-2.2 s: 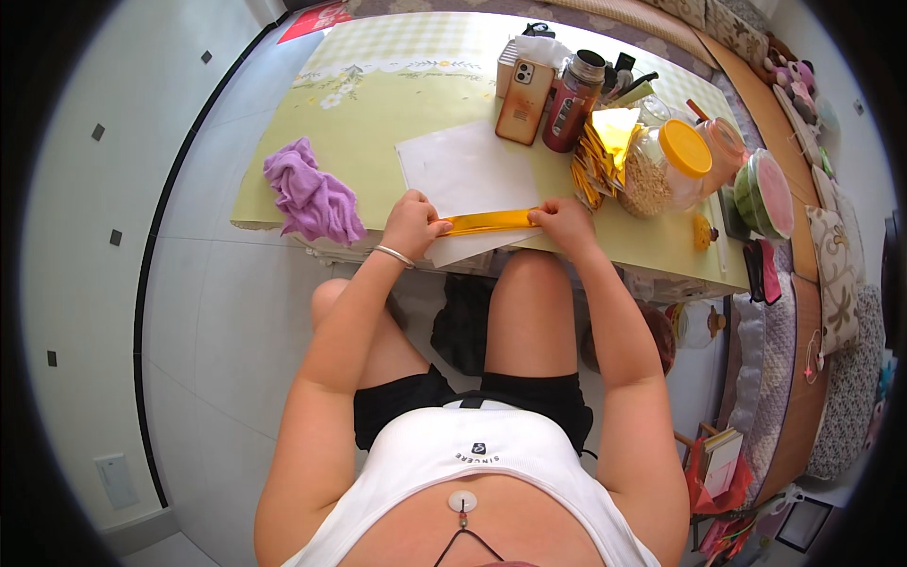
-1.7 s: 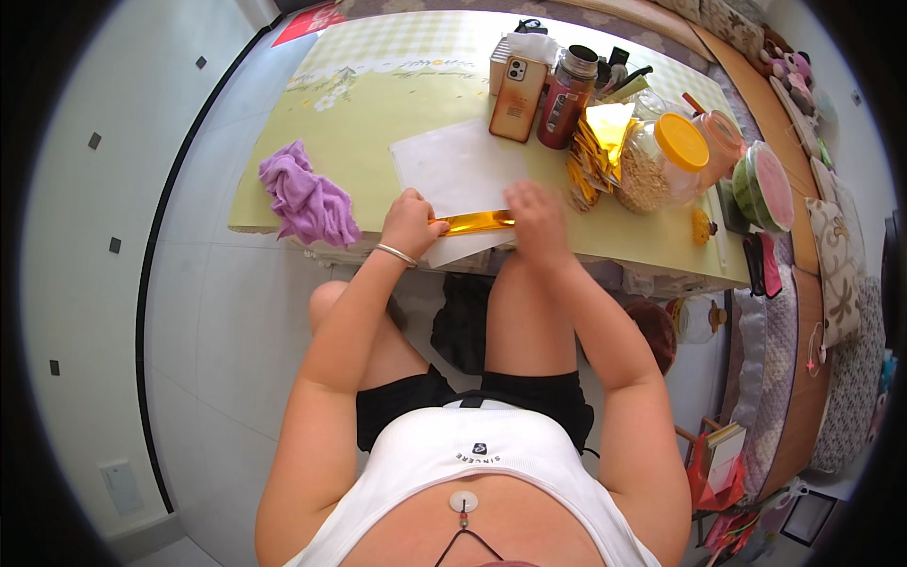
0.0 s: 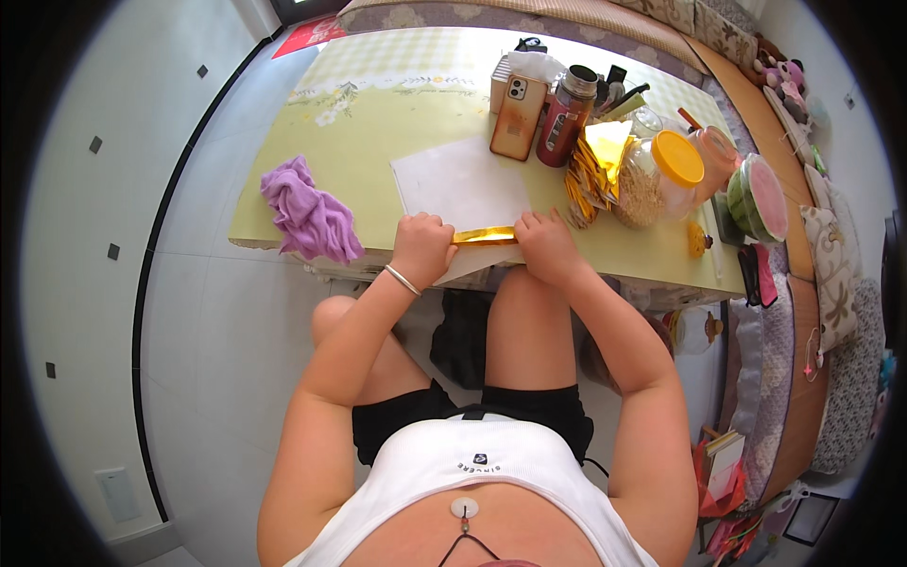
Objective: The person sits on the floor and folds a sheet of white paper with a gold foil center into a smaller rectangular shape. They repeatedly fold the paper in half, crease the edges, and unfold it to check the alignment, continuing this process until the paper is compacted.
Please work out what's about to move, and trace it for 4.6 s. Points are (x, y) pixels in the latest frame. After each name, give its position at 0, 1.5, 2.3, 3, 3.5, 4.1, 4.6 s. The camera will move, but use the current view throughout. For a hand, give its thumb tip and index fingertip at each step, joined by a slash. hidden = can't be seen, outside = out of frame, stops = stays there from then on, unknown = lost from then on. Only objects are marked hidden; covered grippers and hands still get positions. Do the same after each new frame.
gold foil paper sheet with white back: (485, 235) (471, 213) (476, 204) (480, 203) (478, 202) (478, 202) (476, 194)
left hand: (449, 248)/(445, 245) (444, 240)/(439, 239) (440, 197)/(436, 196) (487, 240)/(475, 195) (490, 247)/(487, 202) (458, 231)/(442, 186) (466, 235)/(465, 208)
right hand: (529, 244)/(524, 227) (487, 244)/(490, 240) (508, 197)/(521, 201) (513, 195)/(525, 198) (509, 198)/(525, 176) (504, 237)/(498, 205) (511, 223)/(510, 218)

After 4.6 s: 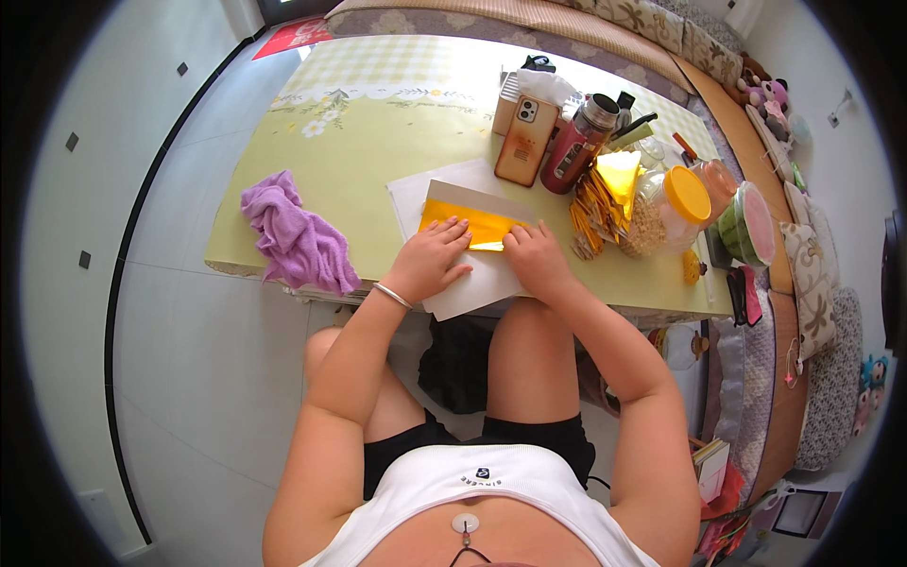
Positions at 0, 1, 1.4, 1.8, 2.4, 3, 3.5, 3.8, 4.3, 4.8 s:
gold foil paper sheet with white back: (478, 221) (451, 219) (451, 220) (465, 245) (468, 240) (465, 243) (467, 239) (464, 243) (465, 244) (474, 250)
left hand: (467, 265)/(466, 236) (469, 248)/(458, 252) (449, 248)/(439, 250) (445, 294)/(454, 266) (433, 261)/(432, 254) (431, 241)/(423, 240) (439, 261)/(442, 252) (443, 242)/(438, 227) (441, 240)/(443, 212) (451, 260)/(457, 237)
right hand: (513, 252)/(512, 246) (468, 286)/(476, 241) (458, 302)/(464, 247) (500, 276)/(490, 260) (459, 272)/(472, 263) (465, 262)/(470, 250) (462, 262)/(461, 236) (479, 256)/(474, 223) (490, 238)/(468, 194) (488, 258)/(482, 228)

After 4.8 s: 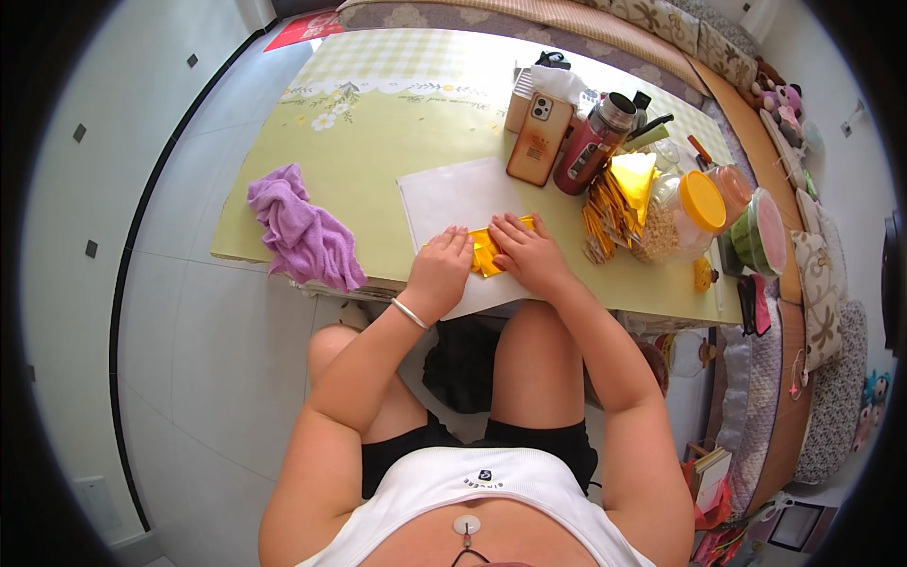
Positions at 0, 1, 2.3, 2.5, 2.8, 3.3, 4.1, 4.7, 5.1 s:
gold foil paper sheet with white back: (483, 249) (487, 250) (485, 234) (487, 238) (544, 180) (628, 175) (636, 175) stops
gold foil paper sheet with white back: (465, 208) (465, 208) (465, 208) (465, 208) (465, 208) (465, 208) (502, 265) (466, 252) (478, 247)
left hand: (459, 259)/(466, 235) (446, 255)/(446, 252) (430, 239)/(429, 238) (431, 245)/(430, 242) (497, 214)/(494, 213) (611, 192)/(610, 197) (426, 246)/(427, 241) (432, 273)/(431, 265) (426, 275)/(420, 273)
right hand: (498, 257)/(492, 227) (530, 264)/(530, 245) (535, 245)/(531, 244) (541, 245)/(535, 239) (529, 241)/(519, 235) (535, 245)/(529, 249) (493, 307)/(484, 275) (505, 290)/(505, 273) (521, 274)/(516, 258)

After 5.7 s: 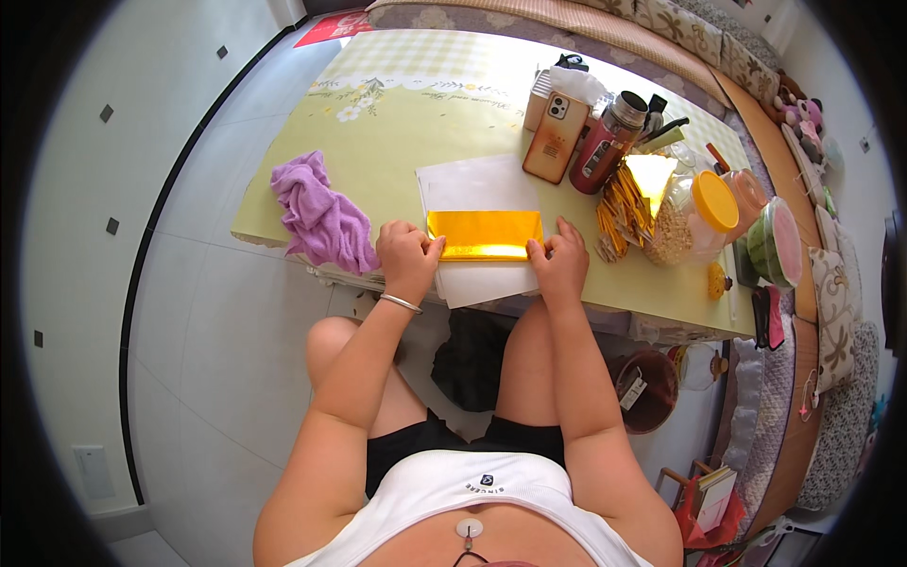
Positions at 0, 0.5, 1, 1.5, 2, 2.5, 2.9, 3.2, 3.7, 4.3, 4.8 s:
gold foil paper sheet with white back: (485, 235) (488, 237) (483, 240) (486, 245) (482, 239) (488, 254) (491, 246) (492, 249) (495, 264) stops
left hand: (439, 240)/(426, 250) (447, 250)/(452, 241) (467, 282)/(443, 226) (445, 239)/(435, 218) (439, 227)/(435, 222) (441, 241)/(438, 244) (441, 237)/(439, 241) (442, 238)/(439, 242) (448, 260)/(436, 260) stops
right hand: (531, 243)/(545, 255) (529, 245)/(547, 233) (496, 299)/(516, 249) (529, 246)/(548, 220) (536, 232)/(547, 217) (547, 228)/(542, 236) (549, 229)/(545, 235) (546, 234)/(546, 240) (547, 250)/(552, 256) (551, 243)/(549, 256) (549, 251)/(556, 260)

